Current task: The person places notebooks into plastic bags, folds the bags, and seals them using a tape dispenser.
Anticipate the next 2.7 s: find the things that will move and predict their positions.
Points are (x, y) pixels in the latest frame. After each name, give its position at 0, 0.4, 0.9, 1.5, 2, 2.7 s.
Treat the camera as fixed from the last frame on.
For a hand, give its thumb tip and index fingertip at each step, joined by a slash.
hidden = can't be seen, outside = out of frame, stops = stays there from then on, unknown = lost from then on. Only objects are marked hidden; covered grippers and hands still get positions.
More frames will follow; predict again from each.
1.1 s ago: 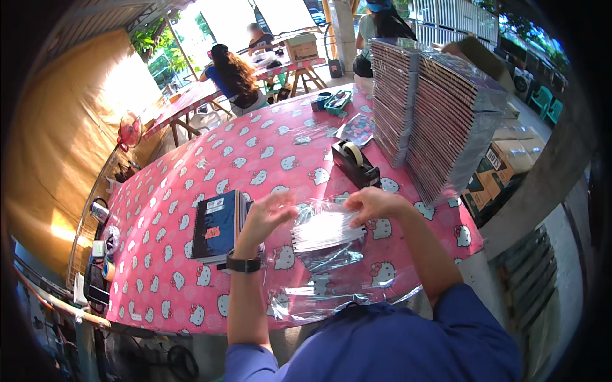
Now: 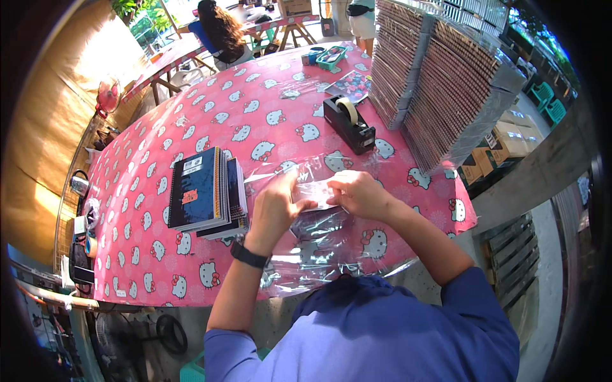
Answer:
stack of spiral notebooks in a clear plastic bag: (318, 216) (318, 197) (321, 205) (320, 205) (318, 209) (328, 201)
small piece of clear tape: hidden hidden hidden (361, 122) (328, 197) hidden
left hand: (311, 198)/(301, 181) (303, 171)/(301, 168) (318, 241)/(306, 234) (319, 238)/(290, 228) (317, 240)/(290, 231) (319, 212)/(314, 205)
right hand: (330, 200)/(330, 191) (314, 167)/(320, 164) (328, 234)/(333, 216) (363, 124)/(366, 125) (335, 199)/(338, 197) (339, 222)/(361, 178)

